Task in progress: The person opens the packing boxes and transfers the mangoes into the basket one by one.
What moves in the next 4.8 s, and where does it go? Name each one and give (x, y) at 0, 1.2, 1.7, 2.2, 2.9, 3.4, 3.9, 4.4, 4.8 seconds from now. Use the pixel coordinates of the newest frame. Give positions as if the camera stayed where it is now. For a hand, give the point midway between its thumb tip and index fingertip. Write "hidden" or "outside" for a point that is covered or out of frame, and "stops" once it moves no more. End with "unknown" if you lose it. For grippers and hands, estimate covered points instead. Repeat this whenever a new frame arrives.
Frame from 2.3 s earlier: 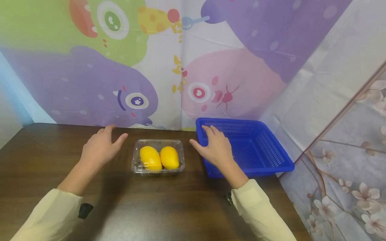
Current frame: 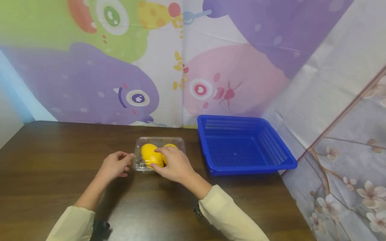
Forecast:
right hand: (154, 156) (143, 163) (142, 163) (143, 163) (144, 164) (142, 163) (142, 162) (144, 160) (161, 160)

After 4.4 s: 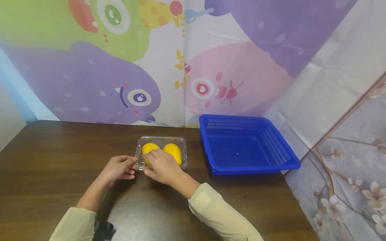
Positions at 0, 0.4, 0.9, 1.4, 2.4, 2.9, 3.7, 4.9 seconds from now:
right hand: (145, 160) (162, 160) (174, 160) (174, 162) (175, 162) (175, 162) (174, 162) (179, 157)

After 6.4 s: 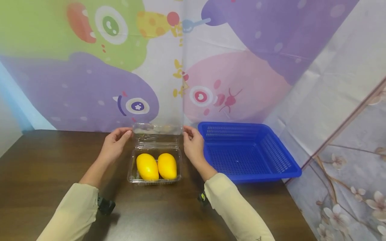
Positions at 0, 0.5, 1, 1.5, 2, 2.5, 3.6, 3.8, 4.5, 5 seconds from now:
left hand: (133, 130) (134, 130) (134, 132) (134, 133) (134, 135) (135, 137) (137, 142) (137, 142) stops
right hand: (182, 129) (182, 127) (179, 131) (179, 133) (178, 135) (179, 138) (178, 142) stops

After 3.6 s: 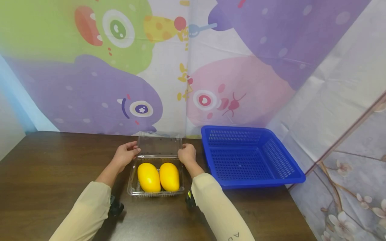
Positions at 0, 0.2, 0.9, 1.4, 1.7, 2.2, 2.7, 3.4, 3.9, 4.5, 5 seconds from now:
left hand: (140, 144) (140, 145) (140, 146) (139, 147) (140, 147) (134, 148) (134, 153) (136, 159) stops
right hand: (181, 145) (180, 145) (180, 147) (180, 148) (180, 147) (179, 145) (178, 145) (176, 151) (174, 156) (170, 162) (166, 164)

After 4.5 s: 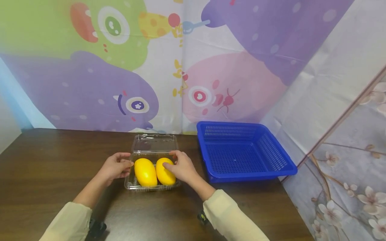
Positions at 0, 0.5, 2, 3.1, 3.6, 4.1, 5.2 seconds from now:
yellow mango: (166, 171) (166, 171) (165, 170) (163, 169) (162, 163) (166, 155) (174, 150)
right hand: (166, 157) (162, 159) (162, 166) (161, 166) (162, 160) (166, 152) (174, 148)

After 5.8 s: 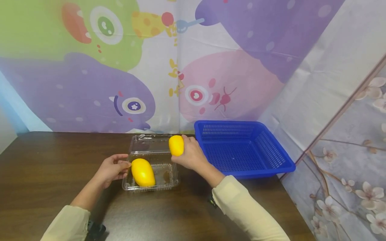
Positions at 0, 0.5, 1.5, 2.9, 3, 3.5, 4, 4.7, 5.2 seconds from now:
yellow mango: (177, 147) (183, 144) (194, 139) (208, 138) (208, 138) (211, 138) (215, 139) (222, 140) (227, 143)
right hand: (177, 145) (182, 143) (193, 138) (206, 136) (206, 137) (209, 137) (213, 138) (220, 139) (224, 142)

